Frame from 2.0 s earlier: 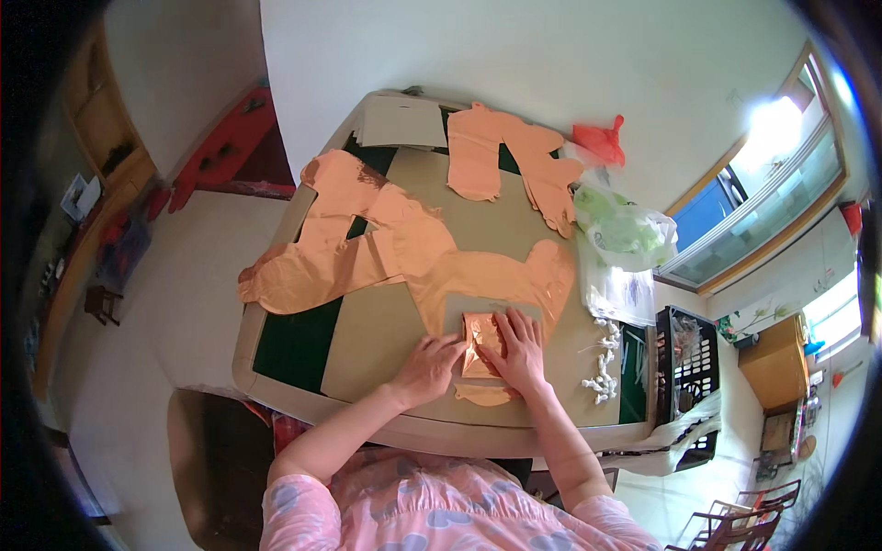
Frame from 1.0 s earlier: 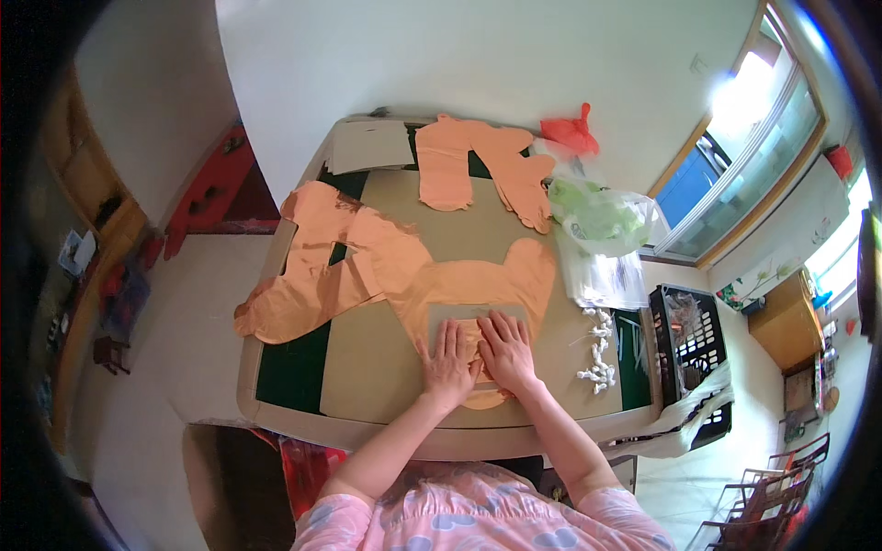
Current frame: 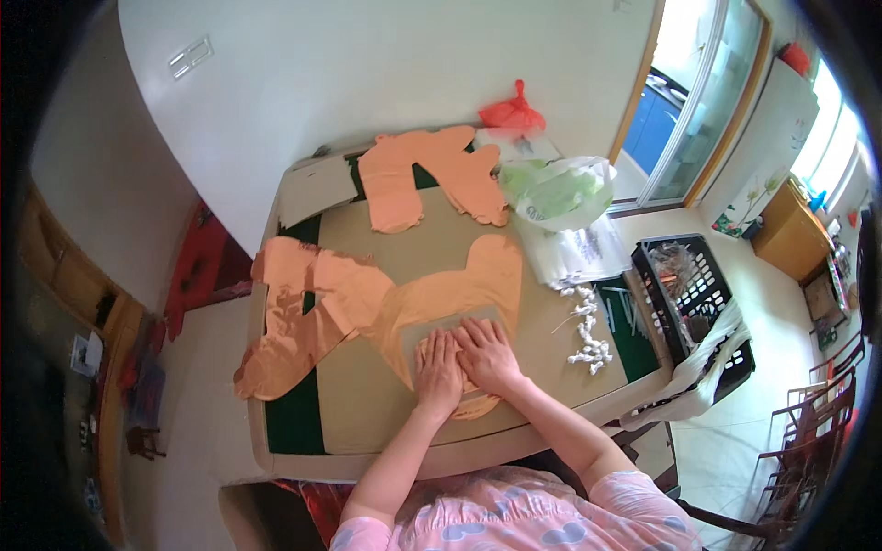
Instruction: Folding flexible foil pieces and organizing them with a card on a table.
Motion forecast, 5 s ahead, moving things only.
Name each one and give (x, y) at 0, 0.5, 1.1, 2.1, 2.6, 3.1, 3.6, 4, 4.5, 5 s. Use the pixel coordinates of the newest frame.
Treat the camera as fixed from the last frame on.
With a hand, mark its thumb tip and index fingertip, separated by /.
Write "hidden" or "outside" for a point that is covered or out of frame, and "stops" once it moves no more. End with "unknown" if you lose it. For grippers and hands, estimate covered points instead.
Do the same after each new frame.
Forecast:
folded rose-gold foil balloon: (455, 358) (464, 360) (466, 360) (472, 356) (466, 357) (497, 355) (518, 353) (531, 365) (482, 385) (482, 386)
gray cardboard backing card: (456, 353) (456, 353) (456, 353) (456, 353) (456, 356) (489, 356) (512, 355) (527, 365) (479, 390) (479, 389)
clear plastic packaging sleeve with printed text: hidden hidden (540, 249) (449, 272) (438, 274) (436, 269) (430, 269) (430, 307) (452, 320) (453, 321)
left hand: (456, 361)/(448, 335) (463, 370)/(456, 340) (462, 369)/(455, 339) (472, 366)/(459, 336) (472, 365)/(457, 333) (431, 301)/(430, 282) (435, 290)/(435, 287) (443, 333)/(440, 334) (460, 350)/(455, 350) (458, 353)/(455, 352)
right hand: (461, 356)/(459, 330) (563, 262)/(573, 257) (566, 277)/(562, 271) (496, 303)/(498, 303) (492, 325)/(495, 320) (526, 350)/(523, 343) (547, 355)/(547, 349) (559, 363)/(558, 357) (506, 377)/(528, 343) (505, 375)/(526, 335)

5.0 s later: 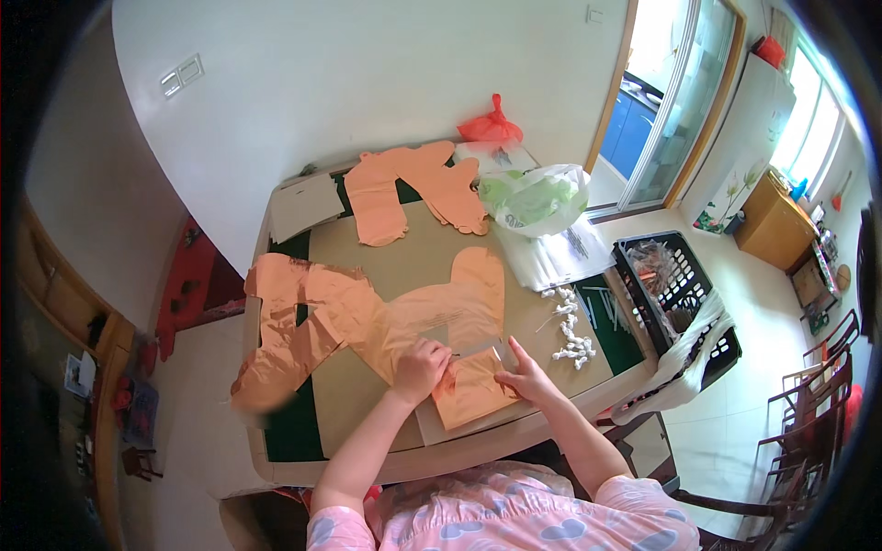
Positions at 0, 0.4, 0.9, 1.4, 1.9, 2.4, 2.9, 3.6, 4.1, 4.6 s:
folded rose-gold foil balloon: (473, 387) (470, 381) (467, 381) (460, 346) (448, 348) (450, 347) (452, 343) (445, 344) (439, 341) (447, 341)
gray cardboard backing card: (470, 388) (468, 382) (464, 384) (453, 349) (442, 353) (444, 352) (446, 345) (441, 345) (436, 342) (445, 343)
clear plastic packaging sleeve with printed text: (441, 325) (440, 322) (440, 329) (442, 317) (437, 319) (436, 322) (443, 333) (440, 345) (436, 344) (445, 346)
left hand: (447, 356)/(445, 355) (452, 370)/(449, 368) (448, 369)/(449, 363) (393, 354)/(386, 345) (437, 338)/(439, 328) (418, 352)/(420, 340) (443, 360)/(445, 348) (474, 407)/(469, 389) (473, 418)/(466, 392) (474, 419)/(464, 397)
right hand: (494, 375)/(512, 336) (488, 367)/(504, 328) (509, 415)/(493, 379) (495, 381)/(473, 355) (479, 381)/(461, 357) (479, 380)/(465, 355) (474, 384)/(471, 375) (468, 389)/(465, 378) (466, 382)/(462, 372) (460, 390)/(458, 381)

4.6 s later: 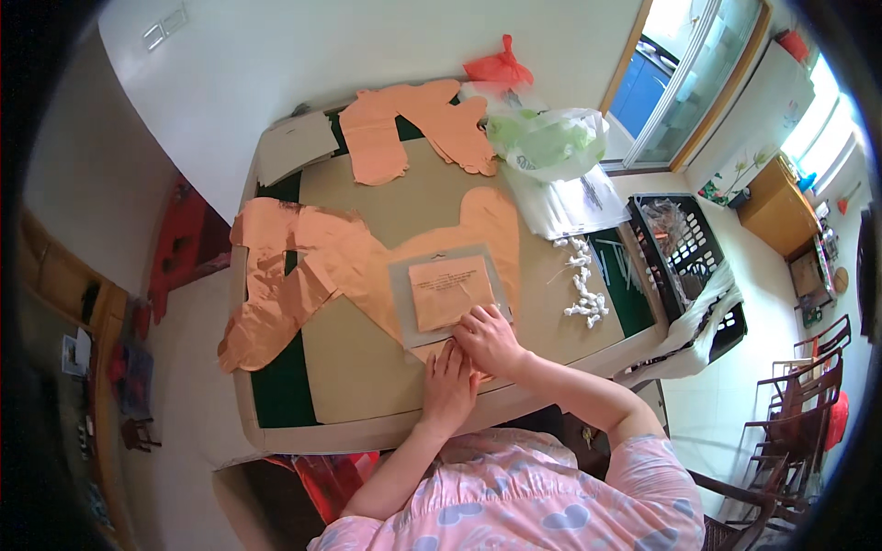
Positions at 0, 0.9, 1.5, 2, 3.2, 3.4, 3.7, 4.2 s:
thin white plastic straw: hidden hidden hidden (544, 305) (496, 289) (496, 286) stops
left hand: (476, 377)/(467, 353) (471, 369)/(471, 347) (461, 328)/(457, 303) (452, 303)/(448, 281) (455, 304)/(451, 280) (453, 303)/(447, 277) (463, 311)/(462, 304) (510, 329)/(509, 322)
right hand: (463, 346)/(461, 335) (593, 297)/(593, 293) (619, 280)/(627, 284) (554, 321)/(561, 320) (509, 318)/(511, 309) (506, 335)/(503, 325) (520, 312)/(525, 311) (527, 303)/(531, 303)

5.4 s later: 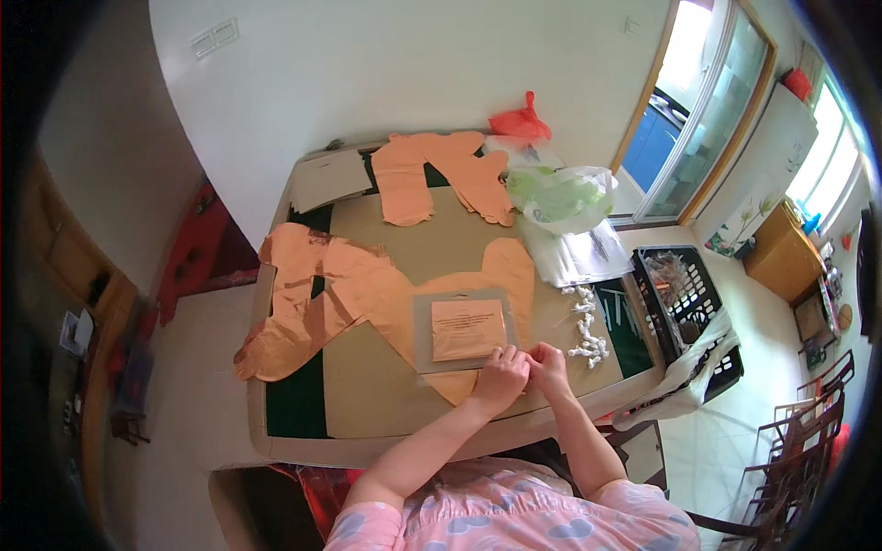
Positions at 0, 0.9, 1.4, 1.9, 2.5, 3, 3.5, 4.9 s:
folded rose-gold foil balloon: (469, 329) (485, 331) (486, 334) (492, 342) (492, 342) (493, 341) (492, 339) (434, 376)
gray cardboard backing card: (464, 331) (479, 332) (482, 335) (487, 341) (487, 342) (489, 340) (488, 338) (436, 370)
clear plastic packaging sleeve with printed text: (464, 333) (480, 335) (482, 337) (487, 343) (487, 342) (489, 340) (488, 338) (436, 370)
thin white plastic straw: (510, 326) (526, 331) (527, 337) (532, 337) (532, 334) (535, 334) (534, 334) hidden
left hand: (523, 371)/(520, 369) (214, 403)/(217, 395) (351, 387)/(344, 373) (457, 403)/(453, 382) (454, 381)/(448, 383) (447, 378)/(441, 371) (440, 372)/(442, 365) (419, 339)/(412, 335)
right hand: (523, 354)/(526, 358) (542, 357)/(537, 357) (532, 380)/(531, 370) (537, 370)/(541, 367) (535, 370)/(541, 367) (543, 368)/(544, 361) (519, 383)/(517, 369) (492, 376)/(490, 341)

